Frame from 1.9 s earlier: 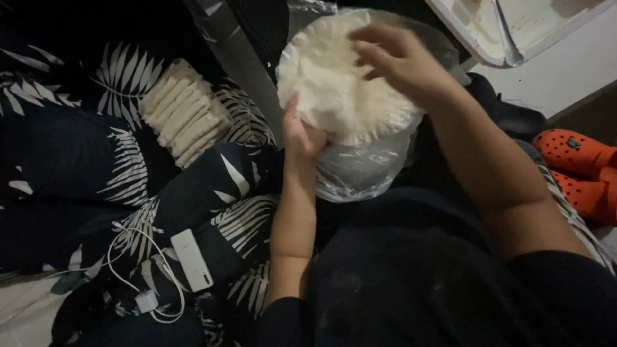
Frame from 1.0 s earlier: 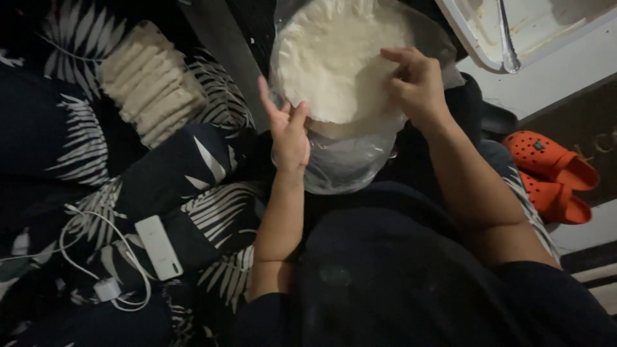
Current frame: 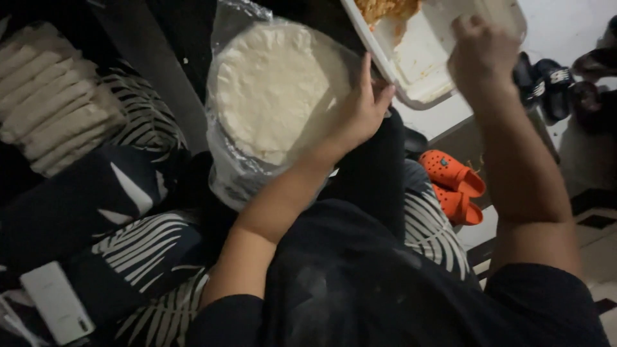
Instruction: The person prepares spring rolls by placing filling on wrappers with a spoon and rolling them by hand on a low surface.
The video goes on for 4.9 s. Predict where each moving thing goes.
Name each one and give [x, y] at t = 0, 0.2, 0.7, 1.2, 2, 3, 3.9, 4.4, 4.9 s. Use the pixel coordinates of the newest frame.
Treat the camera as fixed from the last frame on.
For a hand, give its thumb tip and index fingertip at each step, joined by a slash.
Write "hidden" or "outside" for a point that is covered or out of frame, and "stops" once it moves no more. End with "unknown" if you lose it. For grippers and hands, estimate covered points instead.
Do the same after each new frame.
metal spoon: [422, 39] [423, 31] [426, 27] [430, 34] [410, 73] [422, 66] [408, 49] [339, 85] [289, 101]
left hand: [391, 93]/[367, 57] [392, 79]/[365, 54] [394, 80]/[368, 55] [391, 79]/[368, 51] [396, 80]/[368, 51] [389, 88]/[360, 56] [390, 90]/[362, 57] [243, 112]/[243, 92] [230, 117]/[235, 95]
right hand: [463, 40]/[457, 23] [443, 56]/[442, 45] [457, 54]/[445, 40] [459, 44]/[448, 42] [429, 88]/[424, 80] [447, 76]/[440, 69] [431, 63]/[424, 55] [378, 81]/[362, 79] [330, 100]/[312, 99]

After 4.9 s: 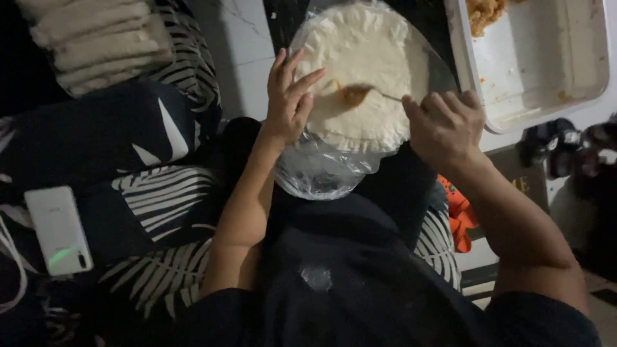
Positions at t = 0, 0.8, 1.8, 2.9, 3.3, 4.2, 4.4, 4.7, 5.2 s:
metal spoon: [384, 94] [393, 108] [380, 114] [371, 119] [394, 118] [377, 117] [375, 113] [370, 115] [369, 109]
left hand: [309, 90]/[324, 70] [311, 92]/[332, 71] [313, 91]/[332, 71] [314, 90]/[331, 74] [315, 91]/[332, 74] [315, 93]/[332, 75] [313, 94]/[330, 76] [329, 113]/[330, 80] [332, 117]/[331, 79]
right hand: [429, 107]/[407, 100] [433, 121]/[416, 121] [412, 138]/[399, 123] [411, 143]/[392, 130] [429, 143]/[416, 135] [403, 129]/[398, 120] [404, 127]/[392, 122] [396, 131]/[388, 122] [399, 127]/[389, 120]

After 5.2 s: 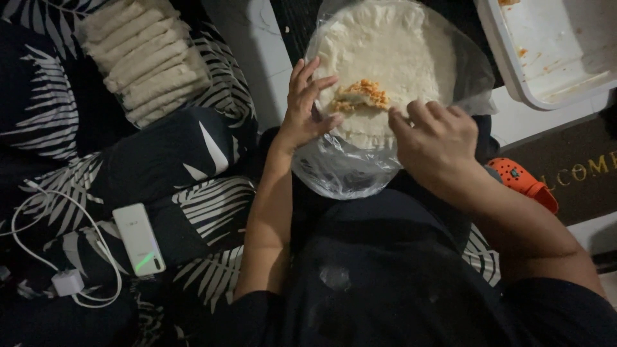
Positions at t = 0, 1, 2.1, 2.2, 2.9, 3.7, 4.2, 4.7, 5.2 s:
metal spoon: [372, 104] [371, 98] [426, 100] [404, 98] [408, 119] [440, 107] [446, 102] [441, 103] [440, 107]
right hand: [406, 116]/[394, 111] [403, 104]/[398, 110] [462, 119]/[446, 110] [437, 110]/[425, 105] [444, 135]/[434, 126] [476, 130]/[459, 124] [473, 122]/[465, 115] [466, 120]/[462, 111] [469, 125]/[459, 121]

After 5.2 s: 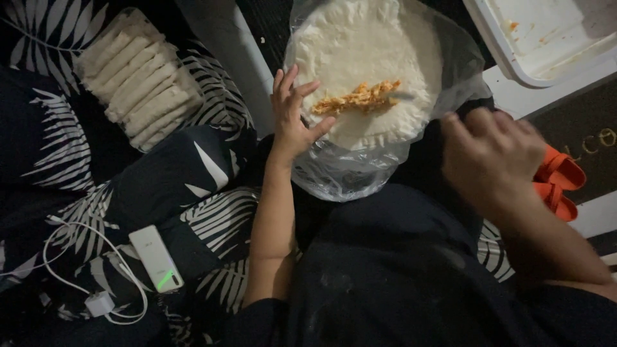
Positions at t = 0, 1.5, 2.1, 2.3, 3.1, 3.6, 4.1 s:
metal spoon: [422, 104] [401, 103] [401, 111] [415, 109] [431, 96] [441, 106] [444, 97]
right hand: [454, 120]/[444, 117] [432, 116]/[425, 111] [433, 129]/[426, 118] [454, 129]/[439, 119] [460, 110]/[453, 95] [481, 115]/[467, 116] [482, 109]/[465, 104]

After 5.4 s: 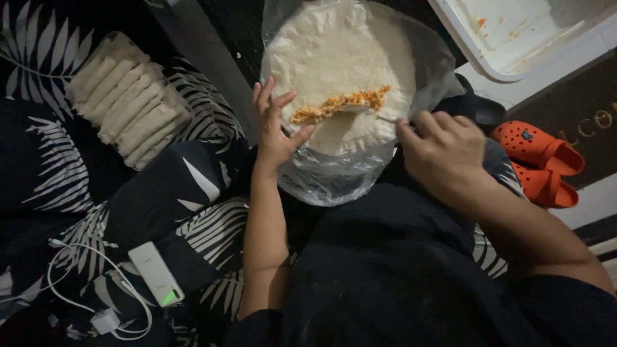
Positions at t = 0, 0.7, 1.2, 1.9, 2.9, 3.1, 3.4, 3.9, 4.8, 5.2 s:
metal spoon: [375, 115] [349, 118] [346, 117] [355, 122] [389, 105] [394, 101] [422, 111] [424, 105] [401, 114] [367, 123]
left hand: [317, 127]/[294, 92] [317, 125]/[294, 94] [319, 126]/[293, 93] [310, 127]/[294, 95] [305, 127]/[294, 96] [304, 126]/[295, 96] [305, 127]/[295, 96] [306, 126]/[296, 96] [305, 126]/[295, 96] [310, 128]/[295, 95]
right hand: [405, 130]/[407, 131] [384, 139]/[376, 134] [382, 132]/[378, 131] [391, 145]/[383, 137] [423, 115]/[416, 113] [429, 105]/[420, 111] [456, 118]/[442, 113] [456, 113]/[446, 110] [443, 127]/[427, 124] [403, 144]/[393, 135]

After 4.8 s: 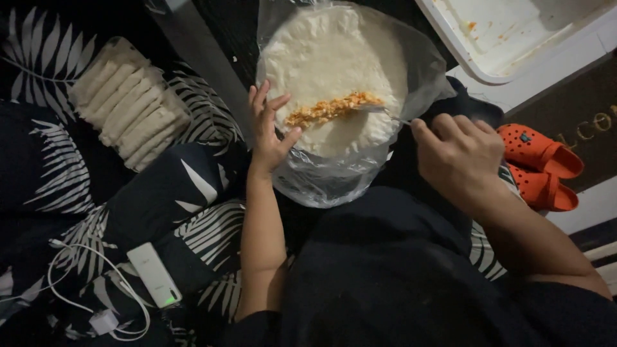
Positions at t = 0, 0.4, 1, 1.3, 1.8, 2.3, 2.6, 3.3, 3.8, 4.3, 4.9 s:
metal spoon: [390, 116] [358, 124] [327, 128] [336, 113] [365, 118] [349, 127] [330, 132] [388, 109] [401, 114] [391, 103] outside
left hand: [299, 128]/[289, 98] [304, 130]/[289, 97] [305, 133]/[288, 97] [304, 129]/[289, 96] [303, 130]/[288, 97] [303, 130]/[288, 97] [302, 128]/[289, 97] [296, 129]/[288, 99] [297, 132]/[289, 101] [301, 131]/[289, 98] [304, 138]/[270, 104]
right hand: [432, 128]/[415, 126] [393, 145]/[383, 136] [363, 141]/[359, 139] [364, 124]/[364, 123] [400, 124]/[392, 125] [376, 137]/[376, 140] [360, 145]/[355, 140] [430, 116]/[414, 117] [437, 123]/[423, 120] [418, 107]/[421, 116] [540, 52]/[544, 20]

